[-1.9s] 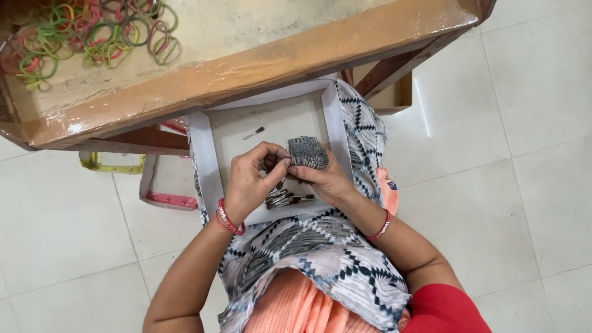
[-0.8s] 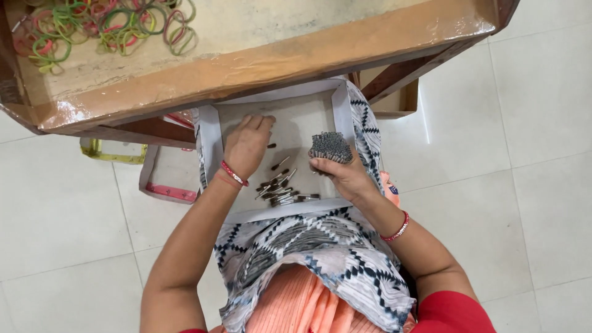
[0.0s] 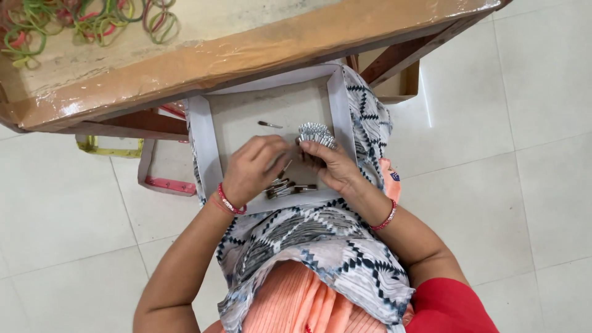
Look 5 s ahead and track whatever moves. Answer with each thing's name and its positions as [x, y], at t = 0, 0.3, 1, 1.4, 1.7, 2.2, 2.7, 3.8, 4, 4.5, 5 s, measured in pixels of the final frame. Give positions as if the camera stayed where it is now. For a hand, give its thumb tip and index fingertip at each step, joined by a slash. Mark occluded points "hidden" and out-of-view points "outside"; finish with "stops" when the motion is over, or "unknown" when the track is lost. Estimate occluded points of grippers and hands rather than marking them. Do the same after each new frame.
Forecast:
bundle of metal-ferrule brush tips: [315, 139] [321, 137] [324, 133] [325, 151] [324, 155] [330, 158] [315, 146] [310, 111] [329, 121] [318, 132] [315, 137]
dark reddish rubber band: hidden hidden hidden hidden hidden hidden hidden [249, 106] [272, 128] [287, 162] [298, 146]
left hand: [286, 160]/[289, 147] [261, 136]/[262, 124] [304, 157]/[307, 121] [323, 181]/[335, 122] [317, 183]/[342, 145] [323, 186]/[337, 144] [302, 173]/[307, 129] [240, 102]/[241, 76] [243, 130]/[250, 123] [307, 173]/[268, 112] [338, 166]/[303, 101]
right hand: [309, 145]/[307, 140] [310, 144]/[311, 136] [308, 146]/[311, 130] [305, 161]/[304, 140] [300, 164]/[296, 145] [314, 162]/[311, 146] [308, 164]/[305, 140] [290, 138]/[296, 84] [303, 148]/[309, 102] [300, 145]/[308, 110] [298, 147]/[309, 114]

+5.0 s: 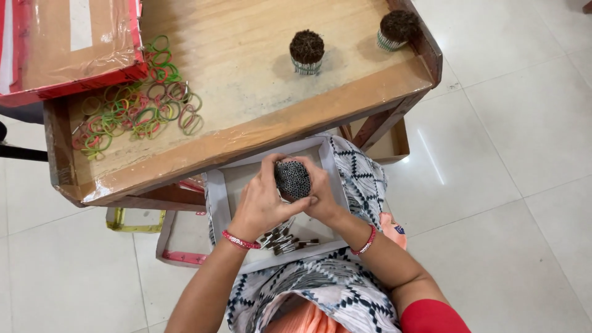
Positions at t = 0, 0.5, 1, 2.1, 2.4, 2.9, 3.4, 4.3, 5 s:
bundle of metal-ferrule brush tips: [292, 179] [308, 162] [313, 157] [316, 164] [313, 164] [317, 161] [308, 181] [299, 198] [272, 191]
dark reddish rubber band: [276, 185] [284, 172] [290, 176] hidden hidden hidden hidden hidden hidden
left hand: [312, 200]/[280, 153] [288, 193]/[285, 177] [286, 179]/[288, 171] [288, 173]/[289, 160] [289, 174]/[288, 159] [286, 175]/[277, 164] [301, 203]/[311, 160] [298, 221]/[304, 189] [275, 185]/[276, 168]
right hand: [281, 190]/[286, 162] [287, 173]/[296, 156] [295, 160]/[307, 145] [302, 184]/[301, 157] [304, 185]/[302, 163] [307, 179]/[305, 156] [295, 199]/[294, 170] [285, 209]/[279, 190] [280, 222]/[291, 174]

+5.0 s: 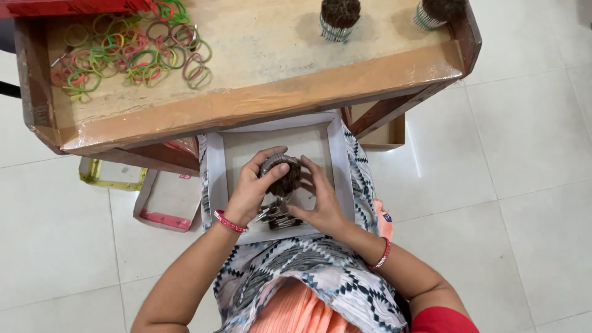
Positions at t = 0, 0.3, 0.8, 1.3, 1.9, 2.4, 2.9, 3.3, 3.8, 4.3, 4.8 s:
bundle of metal-ferrule brush tips: [280, 174] [298, 122] [281, 44] [294, 42] [310, 41] [308, 46] [283, 51] [309, 177] [292, 165] [302, 173] [297, 183]
left hand: [285, 168]/[285, 151] [285, 117]/[288, 100] [281, 73]/[274, 30] [316, 42]/[305, 32] [300, 54]/[303, 32] [302, 50]/[300, 35] [301, 52]/[296, 45] [314, 179]/[316, 165] [308, 191]/[316, 178] [288, 172]/[290, 158] [282, 174]/[282, 158]
right hand: [285, 207]/[302, 159] [295, 144]/[301, 99] [288, 68]/[289, 29] [340, 15]/[328, 3] [323, 31]/[317, 15] [322, 32]/[315, 18] [312, 131]/[290, 126] [323, 164]/[271, 175] [314, 155]/[286, 164] [296, 179]/[288, 164] [290, 192]/[282, 177]

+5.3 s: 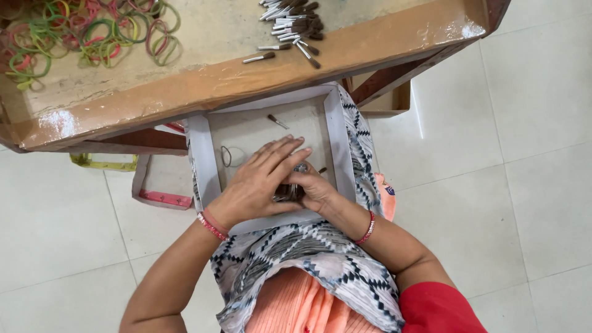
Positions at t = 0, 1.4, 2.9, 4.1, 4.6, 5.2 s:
bundle of metal-ferrule brush tips: [292, 182] [305, 163] [302, 163] [299, 190] [316, 159] [317, 157]
handful of loose brush tips: [293, 23] [314, 36] hidden hidden hidden hidden
small brush tip: [259, 57] [259, 57] [259, 57] [259, 57] [270, 38] hidden
left hand: [300, 203]/[302, 146] [312, 56]/[318, 15] [296, 202]/[293, 184] [304, 207]/[314, 175] [257, 44]/[258, 39] [304, 29]/[304, 18]
right hand: [285, 176]/[277, 161] [292, 175]/[292, 163] [298, 171]/[289, 164] [291, 193]/[283, 171] [304, 167]/[304, 158] [305, 166]/[307, 154]

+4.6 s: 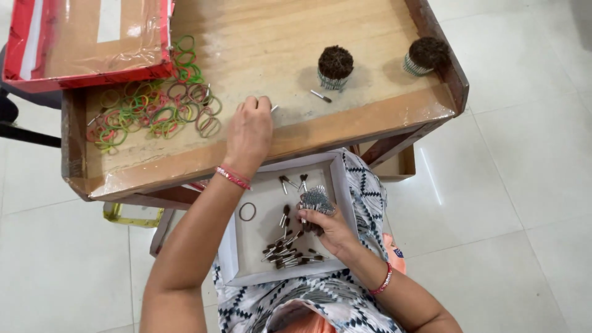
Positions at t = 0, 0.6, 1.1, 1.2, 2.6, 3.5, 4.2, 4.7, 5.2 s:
bundle of metal-ferrule brush tips: [314, 204] [315, 202] [312, 198] [311, 199] [317, 190] [296, 222] [309, 227] [322, 208] [311, 206]
small brush tip: [304, 182] [304, 182] [304, 182] [304, 182] [304, 182] [304, 182] [290, 186] [280, 188] hidden
left hand: [264, 112]/[265, 109] [301, 101]/[301, 93] [295, 211]/[298, 189] [294, 217]/[295, 192] [287, 224]/[282, 218] [295, 248]/[300, 202] [276, 198]/[299, 183] [273, 198]/[275, 191] [296, 226]/[287, 184]
right hand: [303, 212]/[304, 204] [304, 211]/[306, 200] [300, 202]/[299, 193] [299, 205]/[298, 197] [309, 189]/[306, 183] [287, 232]/[283, 212] [302, 243]/[299, 229] [310, 213]/[313, 202] [301, 214]/[301, 202]

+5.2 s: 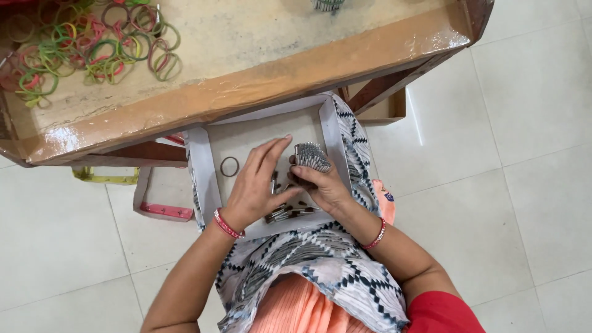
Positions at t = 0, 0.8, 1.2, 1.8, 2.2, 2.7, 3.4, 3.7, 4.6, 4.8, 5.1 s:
bundle of metal-ferrule brush tips: [311, 160] [311, 185] [307, 194] [314, 156] [305, 163] [298, 174] [294, 176] [293, 174] [290, 191] [292, 196] [294, 172]
left hand: [296, 182]/[287, 136] [310, 202]/[320, 169] [308, 206]/[318, 181] [152, 42]/[150, 25] [299, 195]/[323, 141] [292, 199]/[307, 163] [294, 214]/[303, 160] [287, 204]/[300, 157] [290, 213]/[300, 182] [292, 217]/[302, 183] [139, 59]/[148, 43]
right hand: [300, 169]/[299, 155] [300, 188]/[295, 163] [303, 192]/[296, 174] [301, 175]/[302, 155] [285, 181]/[290, 141] [279, 185]/[275, 154] [283, 189]/[277, 160] [283, 186]/[276, 159] [284, 195]/[276, 175] [285, 194]/[277, 170] [278, 193]/[278, 165]

